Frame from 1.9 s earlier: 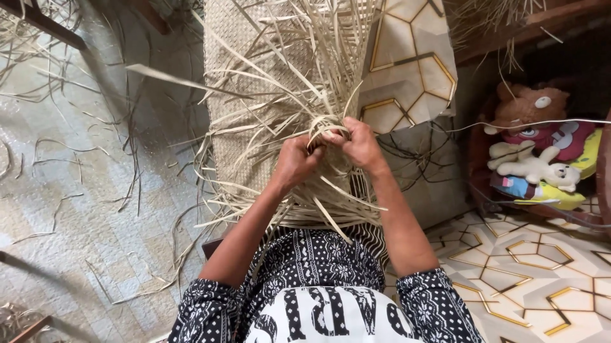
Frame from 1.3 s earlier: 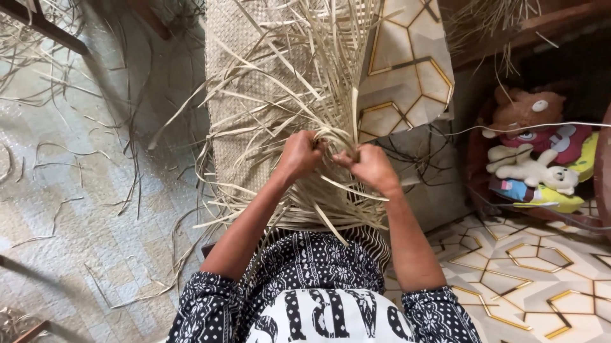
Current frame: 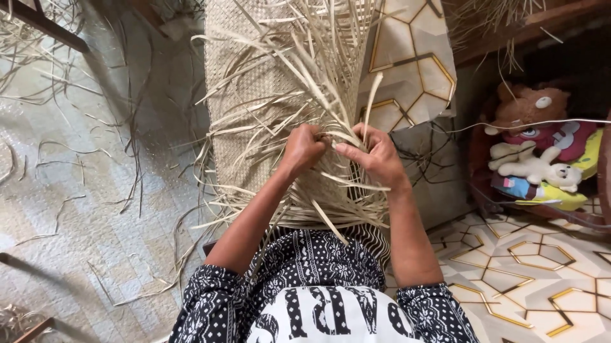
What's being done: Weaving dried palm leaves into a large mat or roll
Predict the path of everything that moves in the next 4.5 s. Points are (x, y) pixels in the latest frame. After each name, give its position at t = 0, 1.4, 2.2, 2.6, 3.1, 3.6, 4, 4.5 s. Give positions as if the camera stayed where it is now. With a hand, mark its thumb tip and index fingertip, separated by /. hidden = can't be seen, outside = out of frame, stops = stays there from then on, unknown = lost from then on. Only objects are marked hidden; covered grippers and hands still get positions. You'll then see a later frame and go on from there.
left hand: (328, 149)/(327, 151) (328, 147)/(324, 146) (331, 144)/(328, 143) (327, 146)/(326, 141) (323, 136)/(325, 134) (329, 148)/(328, 139) (303, 97)/(310, 87) (212, 58)/(208, 50)
right hand: (331, 150)/(340, 149) (326, 134)/(334, 133) (362, 148)/(395, 111) (325, 190)/(333, 151) (459, 219)/(490, 211) (334, 198)/(345, 155) (346, 193)/(349, 165) (337, 195)/(347, 168)

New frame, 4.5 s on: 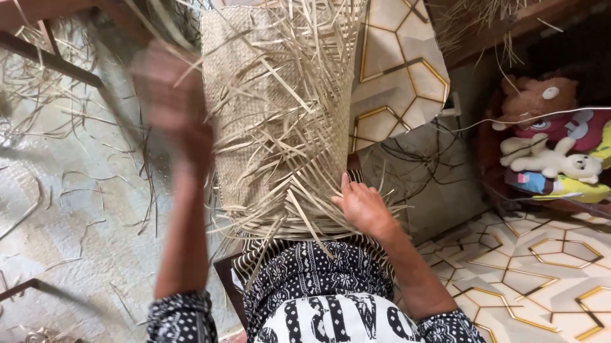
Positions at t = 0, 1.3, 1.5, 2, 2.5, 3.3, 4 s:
woven palm leaf mat: (281, 124) (279, 125) (280, 127) (275, 128) (272, 129) (269, 133) (271, 136)
left hand: (201, 86)/(195, 79) (320, 134)/(330, 156) (312, 162)/(311, 176) (215, 196)/(218, 213) (272, 181)/(270, 178) (281, 234)/(289, 231) (314, 254)/(310, 253)
right hand: (334, 205)/(343, 178) (309, 167)/(306, 173) (314, 146)/(311, 143) (319, 150)/(315, 143) (312, 158)/(311, 152) (322, 154)/(320, 151) (311, 230)/(306, 228)

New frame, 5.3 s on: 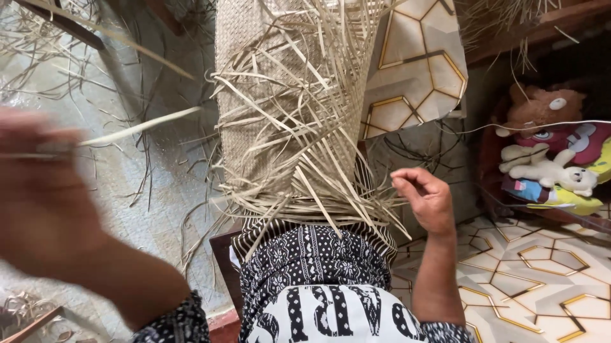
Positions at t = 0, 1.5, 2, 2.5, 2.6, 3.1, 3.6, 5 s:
long dried palm strip: (86, 144) (220, 128) (178, 144) (73, 199) (54, 210) (198, 171) (181, 172) (310, 132)
left hand: outside (219, 154)/(220, 141) (63, 179)/(57, 182) unknown
right hand: (398, 184)/(393, 178) (301, 119)/(293, 119) (299, 130)/(290, 138) (336, 133)/(333, 132) (329, 128)/(327, 124) (267, 154)/(263, 158) (344, 128)/(345, 128) (329, 138)/(333, 134)

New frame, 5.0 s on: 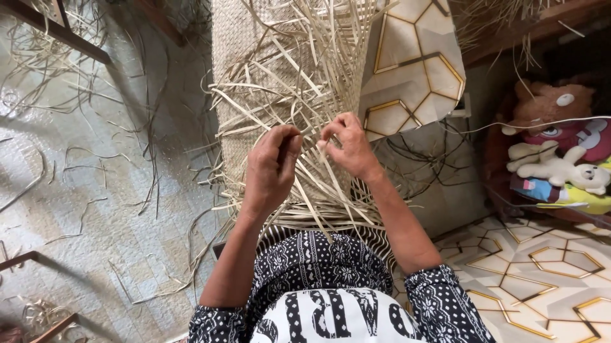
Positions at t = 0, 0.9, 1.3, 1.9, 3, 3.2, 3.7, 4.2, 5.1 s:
long dried palm strip: (298, 139) (320, 128) (321, 128) (324, 130) (316, 130) (313, 132) (281, 161) hidden hidden
left hand: (298, 142)/(300, 141) (332, 134)/(330, 140) (332, 132)/(331, 137) (336, 135)/(335, 138) (325, 133)/(328, 127) (323, 133)/(327, 129) (286, 148)/(288, 164) (294, 161)/(295, 159) (300, 165)/(301, 164)
right hand: (320, 144)/(324, 140) (343, 124)/(345, 119) (342, 124)/(345, 119) (344, 123)/(346, 119) (338, 126)/(333, 120) (332, 130)/(329, 125) (317, 138)/(319, 135) (302, 150)/(305, 147) (308, 173)/(310, 170)

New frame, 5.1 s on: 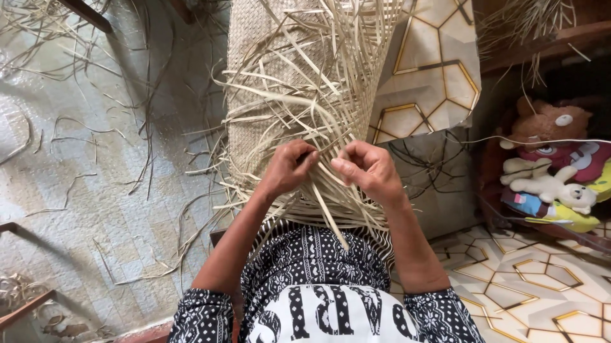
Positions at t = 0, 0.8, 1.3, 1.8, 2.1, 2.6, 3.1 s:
left hand: (316, 161)/(316, 160) (320, 162)/(324, 159) (319, 162)/(322, 160) (321, 160)/(322, 157) (325, 159)/(325, 160) (322, 160)/(322, 160) (327, 151)/(326, 159)
right hand: (329, 169)/(332, 167) (331, 162)/(327, 169) (320, 153)/(326, 149) (341, 177)/(347, 178) (332, 167)/(335, 175) (328, 145)/(339, 144) (346, 169)/(346, 168)

